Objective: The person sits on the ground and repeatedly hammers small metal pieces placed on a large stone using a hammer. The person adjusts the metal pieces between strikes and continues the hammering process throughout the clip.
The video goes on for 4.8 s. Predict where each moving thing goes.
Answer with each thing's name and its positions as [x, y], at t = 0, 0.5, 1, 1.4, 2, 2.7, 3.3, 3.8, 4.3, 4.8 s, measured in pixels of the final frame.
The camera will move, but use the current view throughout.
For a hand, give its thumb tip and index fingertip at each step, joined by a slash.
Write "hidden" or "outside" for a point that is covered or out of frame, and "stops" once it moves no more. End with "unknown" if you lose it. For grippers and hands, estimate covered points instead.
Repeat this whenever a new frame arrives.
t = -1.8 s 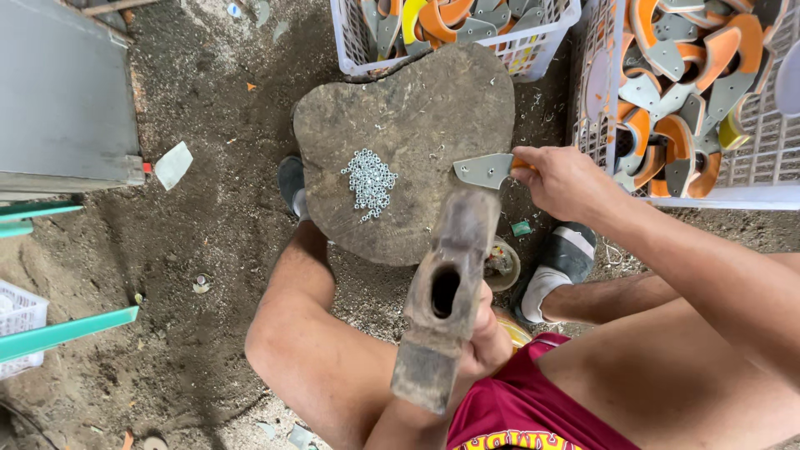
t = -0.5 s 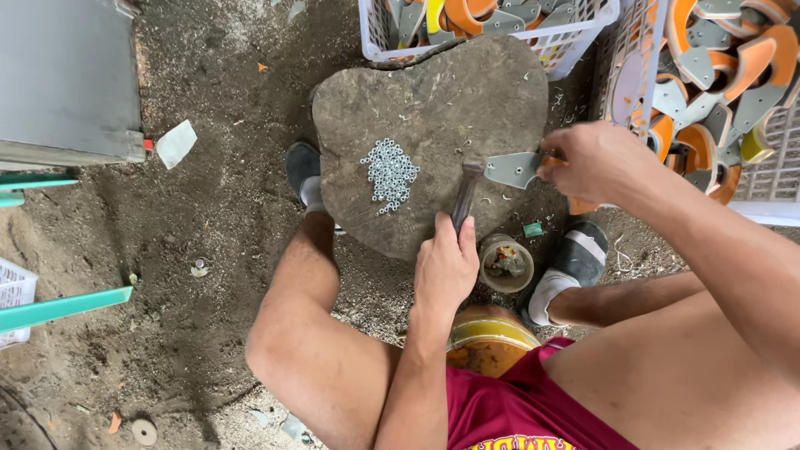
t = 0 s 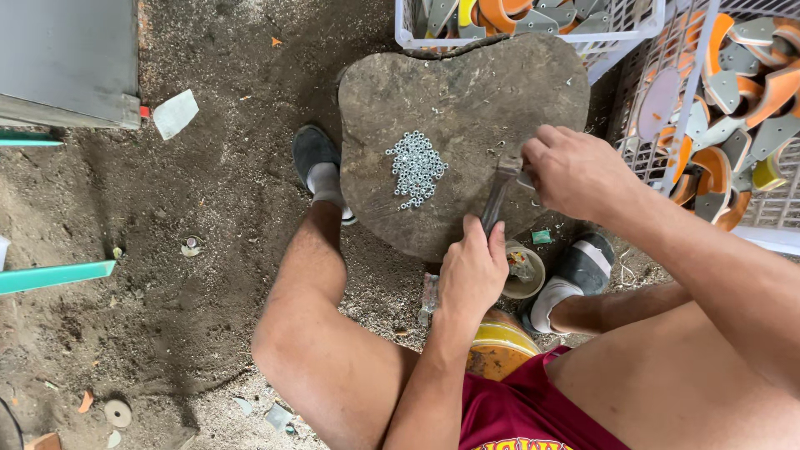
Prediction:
hammer: [496, 198] [497, 198] [498, 197] [497, 200] [494, 200] [509, 193] [531, 209] [500, 200] [492, 200] [492, 206]
grey metal plate with curved orange handle: [530, 181] [521, 191] [521, 191] [521, 191] [538, 197] [598, 189] [618, 191] [626, 187] [622, 190] [716, 93]
left hand: [500, 225]/[480, 224] [500, 225]/[481, 235] [500, 225]/[480, 234] [498, 226]/[480, 231] [499, 227]/[479, 231] [511, 235]/[495, 231] [531, 250]/[510, 246] [509, 236]/[494, 234] [503, 232]/[488, 233] [498, 237]/[485, 245]
right hand: [539, 178]/[538, 161] [488, 120]/[480, 109] [442, 145]/[437, 138] [550, 169]/[541, 159] [534, 180]/[527, 167] [544, 205]/[545, 156] [547, 206]/[547, 162] [550, 206]/[547, 160] [550, 209]/[548, 162] [632, 117]/[616, 99]

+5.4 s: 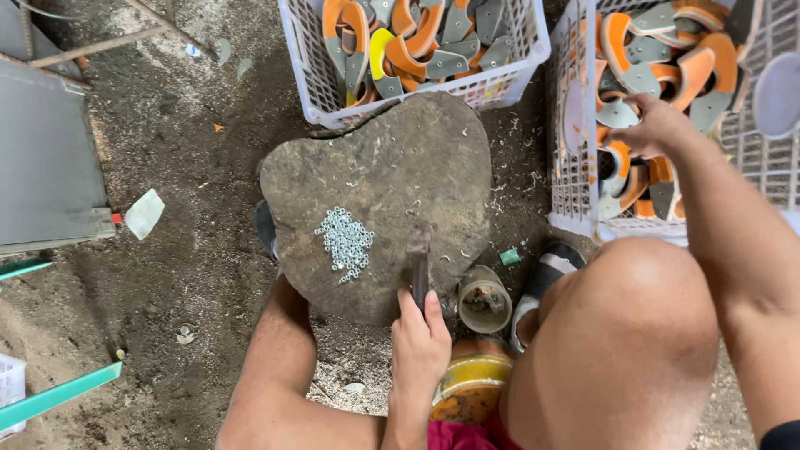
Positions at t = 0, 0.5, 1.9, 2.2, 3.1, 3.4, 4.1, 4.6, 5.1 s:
grey metal plate with curved orange handle: hidden hidden [518, 156] [524, 159] [487, 240] [481, 246] [446, 276] stops
right hand: [611, 138]/[628, 102] [619, 109]/[611, 114] [514, 166]/[540, 161] [518, 155]/[538, 144] [495, 247]/[531, 243] [490, 255]/[522, 243] [363, 242]/[363, 230] [373, 233]/[373, 225] [377, 223]/[381, 214]

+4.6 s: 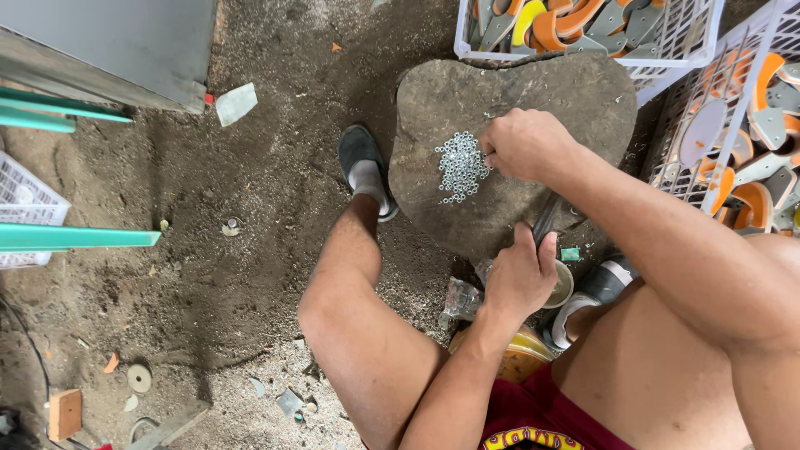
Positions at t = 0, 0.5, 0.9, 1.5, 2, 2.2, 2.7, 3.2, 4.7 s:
hammer: [546, 217] [548, 215] [546, 215] [546, 214] [545, 215] [554, 221] [580, 227] [589, 219] [532, 218]
grey metal plate with curved orange handle: [569, 219] [569, 219] [595, 194] [599, 196] [612, 194] [613, 198] [620, 197] [621, 192] hidden
left hand: [552, 236]/[531, 237] [553, 235]/[531, 237] [551, 238]/[530, 237] [550, 238]/[530, 239] [550, 240]/[530, 239] [562, 242]/[543, 246] [584, 248]/[561, 248] [589, 242]/[560, 244] [536, 240]/[513, 244]
right hand: [494, 162]/[495, 156] [505, 152]/[507, 147] [606, 203]/[604, 192] [607, 206]/[599, 194] [614, 207]/[619, 188] [614, 208]/[617, 205] [624, 207]/[626, 199] [621, 207]/[622, 200] [478, 155]/[473, 152]

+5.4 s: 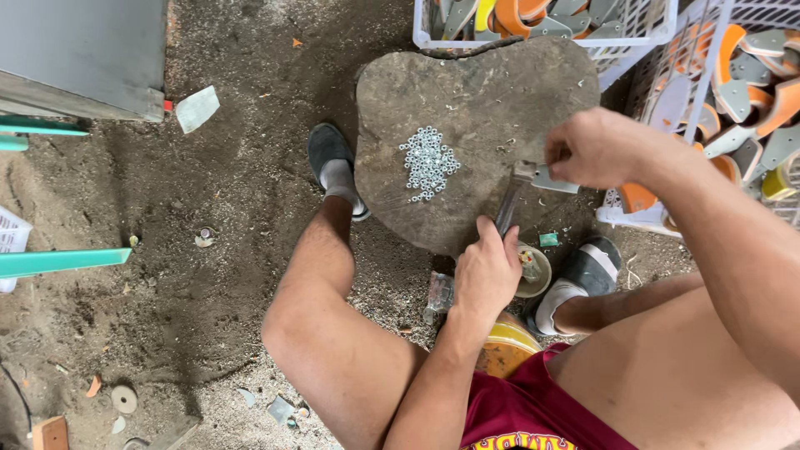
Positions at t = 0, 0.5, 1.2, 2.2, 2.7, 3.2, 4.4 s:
hammer: [510, 201] [507, 200] [503, 202] [491, 273] [492, 210] [508, 209] [501, 210]
grey metal plate with curved orange handle: [575, 183] [548, 180] [569, 176] [571, 181] [583, 188] hidden hidden
left hand: [516, 229]/[487, 223] [512, 230]/[484, 223] [511, 229]/[487, 226] [552, 249]/[536, 242] [505, 233]/[493, 239] [516, 232]/[501, 238] [510, 232]/[488, 231]
right hand: [559, 174]/[557, 165] [546, 180]/[541, 169] [566, 204]/[554, 160] [567, 204]/[559, 163] [598, 205]/[561, 171] [764, 41]/[766, 61] [634, 165]/[621, 179]

